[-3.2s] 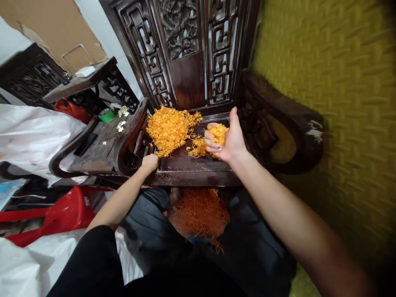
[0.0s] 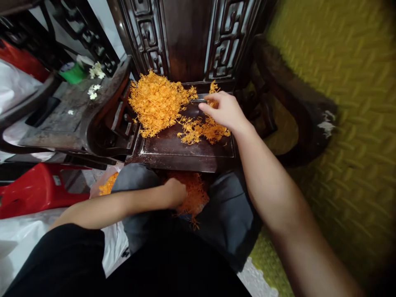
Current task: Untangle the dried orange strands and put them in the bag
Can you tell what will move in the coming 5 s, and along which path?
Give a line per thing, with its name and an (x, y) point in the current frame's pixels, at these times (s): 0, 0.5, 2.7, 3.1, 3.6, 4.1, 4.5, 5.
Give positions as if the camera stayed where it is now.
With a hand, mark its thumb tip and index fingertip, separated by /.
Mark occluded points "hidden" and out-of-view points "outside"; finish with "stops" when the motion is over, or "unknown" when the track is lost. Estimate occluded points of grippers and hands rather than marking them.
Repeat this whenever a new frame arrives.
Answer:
branched orange sprig: (212, 107) (234, 70) hidden (164, 61) (173, 77) (186, 89) (188, 92) (177, 104)
left hand: (182, 197)/(181, 199) (203, 119)/(203, 100) (192, 133)/(188, 114) (168, 95)/(179, 102) (165, 84)/(167, 87) (196, 105)/(192, 97) (197, 114)/(194, 123) (176, 115)/(177, 122)
right hand: (200, 104)/(203, 99) (250, 71)/(225, 22) unknown

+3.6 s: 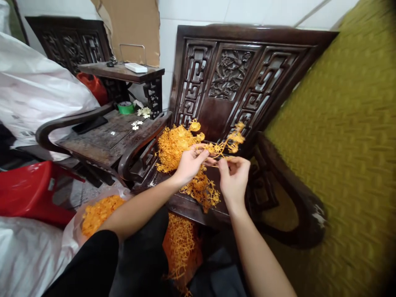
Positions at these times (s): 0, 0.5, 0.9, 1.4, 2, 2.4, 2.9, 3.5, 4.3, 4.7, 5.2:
branched orange sprig: (217, 147) (221, 156) (222, 157) (212, 161) (209, 166) (204, 167) (206, 168) (208, 164) (200, 165) (200, 168) (211, 171)
small bunch of loose orange florets: hidden hidden hidden hidden hidden (262, 161) (238, 168) (239, 169) (241, 170) (244, 175) (237, 172)
left hand: (212, 150)/(208, 149) (230, 171)/(224, 161) (229, 177)/(224, 182) (214, 171)/(211, 175) (212, 172)/(205, 178) (206, 174)/(204, 178) (208, 178)/(199, 182) (212, 174)/(206, 177) (204, 171)/(200, 176) (206, 164)/(207, 174) (215, 176)/(204, 188)
right hand: (221, 162)/(227, 161) (241, 152)/(235, 155) (255, 145)/(251, 161) (236, 154)/(234, 159) (230, 153)/(223, 151) (264, 157)/(256, 164) (227, 161)/(223, 157) (215, 162)/(214, 168) (244, 160)/(234, 163) (259, 156)/(244, 169) (224, 164)/(224, 170)

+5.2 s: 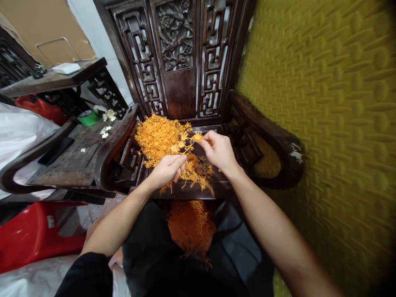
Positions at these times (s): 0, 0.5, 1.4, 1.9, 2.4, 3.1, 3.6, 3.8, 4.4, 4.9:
branched orange sprig: (185, 153) (181, 153) (178, 150) (158, 156) (183, 159) (186, 157) (164, 161) (165, 162) (177, 156) (183, 163)
small bunch of loose orange florets: (210, 143) (212, 142) hidden hidden (201, 141) (211, 132) (217, 127) (216, 144) (187, 145) (197, 138)
left hand: (188, 156)/(183, 171) (182, 159)/(177, 174) (183, 155)/(180, 158) (171, 153)/(170, 157) (187, 169)/(182, 172) (188, 162)/(185, 173) (170, 158)/(170, 167) (169, 161)/(169, 172) (185, 153)/(190, 168) (192, 151)/(198, 172)
right hand: (195, 140)/(198, 146) (205, 142)/(207, 136) (180, 163)/(177, 146) (204, 139)/(201, 140) (188, 137)/(186, 132) (198, 125)/(195, 128) (213, 117)/(212, 124) (214, 127)/(212, 133) (198, 126)/(174, 137) (192, 125)/(185, 139)

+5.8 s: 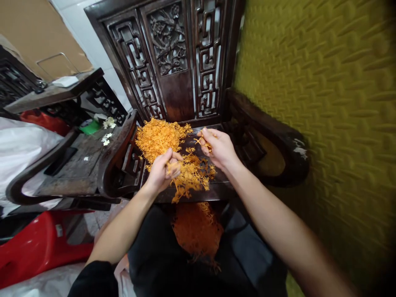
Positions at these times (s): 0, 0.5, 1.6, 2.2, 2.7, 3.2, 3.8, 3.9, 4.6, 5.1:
branched orange sprig: (178, 169) (188, 170) (167, 181) (139, 145) (214, 246) hidden hidden hidden hidden hidden
branched orange sprig: hidden hidden hidden (189, 173) (198, 102) (199, 123) (169, 148) (177, 148) (179, 170) (179, 167)
small bunch of loose orange florets: (207, 145) (199, 151) (220, 141) (221, 128) (223, 110) (236, 141) (212, 149) (205, 150) (221, 127) (221, 130)
left hand: (172, 149)/(182, 162) (193, 156)/(185, 173) (169, 155)/(171, 180) (124, 139)/(149, 152) (213, 228)/(221, 231) (180, 211)/(174, 204) (176, 150)/(170, 144) (179, 151)/(174, 148) (182, 160)/(175, 155) (179, 154)/(177, 157)
right hand: (203, 128)/(199, 136) (183, 146)/(183, 152) (218, 123)/(218, 131) (179, 168)/(183, 172) (208, 100)/(203, 93) (214, 127)/(206, 119) (203, 136)/(202, 132) (197, 140)/(197, 137) (225, 114)/(217, 124) (182, 150)/(177, 151)

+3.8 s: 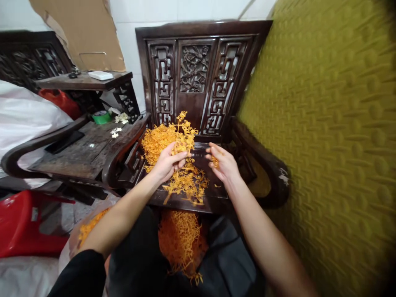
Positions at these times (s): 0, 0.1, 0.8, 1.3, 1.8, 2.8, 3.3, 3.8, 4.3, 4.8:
branched orange sprig: (181, 150) (186, 153) (187, 171) (186, 168) (173, 167) (177, 170) (182, 170) (182, 168) (182, 173) (184, 175)
small bunch of loose orange florets: (215, 161) (208, 160) (224, 145) (223, 147) (222, 150) hidden hidden (226, 149) (215, 164) (215, 164)
left hand: (188, 153)/(182, 148) (190, 155)/(184, 152) (192, 162)/(185, 157) (189, 157)/(186, 160) (177, 155)/(175, 152) (181, 158)/(180, 155) (184, 162)/(187, 158) (185, 162)/(187, 160) (183, 161)/(186, 159) (187, 166)/(191, 165)
right hand: (210, 147)/(209, 145) (205, 149)/(203, 148) (230, 135)/(221, 142) (193, 154)/(185, 155) (220, 148)/(217, 152) (199, 153)/(195, 155) (198, 157)/(191, 153) (233, 137)/(223, 145) (216, 143)/(202, 151) (201, 153)/(197, 159)

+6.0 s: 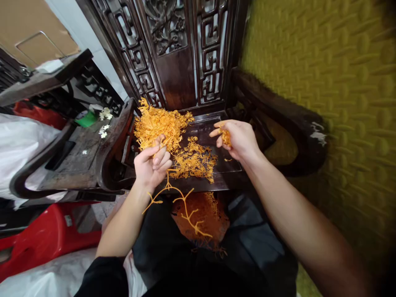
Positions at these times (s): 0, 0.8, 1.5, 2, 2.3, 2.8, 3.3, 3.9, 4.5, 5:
branched orange sprig: (163, 161) (178, 157) (174, 165) (163, 165) (170, 167) (168, 162) (179, 162) (173, 174) (184, 153) (194, 142)
small bunch of loose orange florets: (226, 137) (204, 139) (220, 142) (249, 118) (207, 149) (227, 135) (192, 150) (225, 127) (196, 158) (192, 155)
left hand: (159, 148)/(160, 139) (186, 157)/(183, 155) (174, 165)/(174, 166) (167, 165)/(170, 165) (172, 168)/(179, 169) (172, 159)/(174, 157) (185, 154)/(182, 156) (167, 146)/(172, 163) (186, 145)/(193, 140) (170, 137)/(179, 131)
right hand: (221, 125)/(218, 126) (193, 134)/(194, 139) (216, 121)/(210, 122) (243, 107)/(232, 119) (189, 152)/(189, 151) (226, 115)/(225, 124) (178, 156)/(179, 144) (216, 124)/(214, 131) (182, 163)/(194, 170) (181, 152)/(180, 136)

